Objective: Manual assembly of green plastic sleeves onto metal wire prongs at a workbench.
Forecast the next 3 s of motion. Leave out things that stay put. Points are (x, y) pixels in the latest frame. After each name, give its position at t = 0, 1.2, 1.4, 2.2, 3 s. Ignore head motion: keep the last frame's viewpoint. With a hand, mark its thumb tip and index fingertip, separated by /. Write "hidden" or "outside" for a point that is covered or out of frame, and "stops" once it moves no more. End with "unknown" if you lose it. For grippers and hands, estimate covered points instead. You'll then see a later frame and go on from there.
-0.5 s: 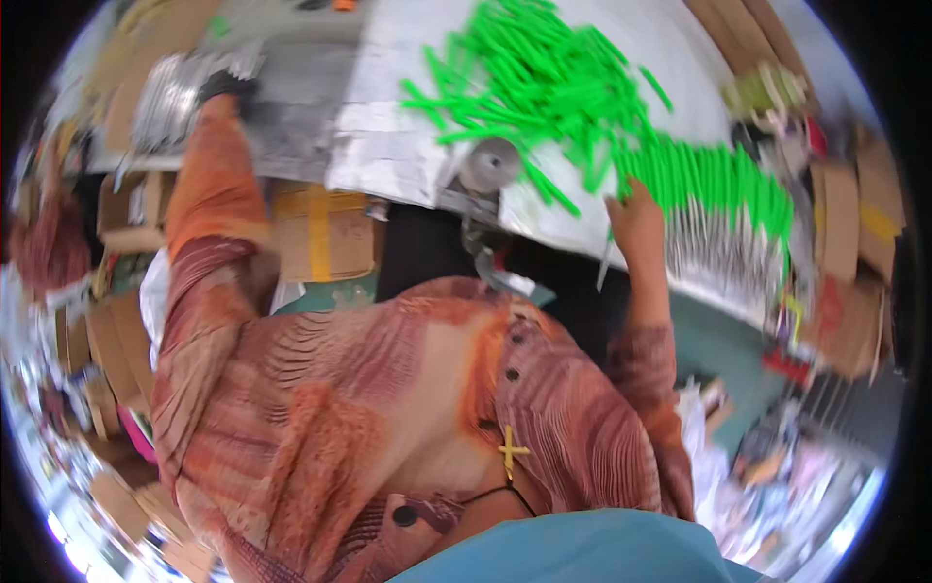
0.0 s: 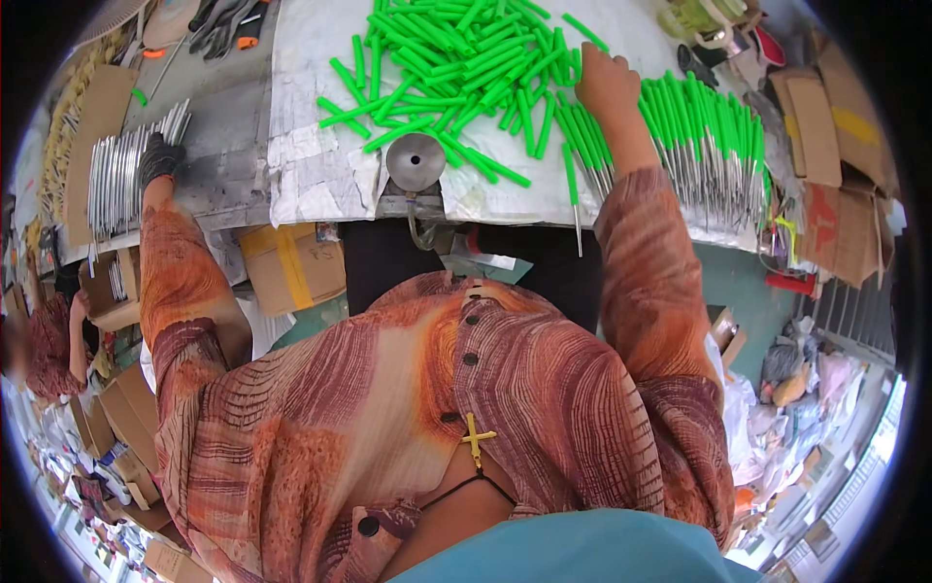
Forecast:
bundle of metal rods: (165, 140) (229, 146) (251, 154) (308, 151) (370, 165)
green plastic sleeve: hidden hidden (541, 99) (525, 144) (487, 69)
left hand: (176, 152)/(154, 140) (260, 125)/(251, 125) (272, 136)/(260, 136) (349, 118)/(305, 110) (412, 143)/(400, 121)
right hand: (585, 74)/(587, 60) (544, 104)/(549, 86) (511, 153)/(514, 118) (516, 157)/(546, 104) (464, 110)/(514, 16)

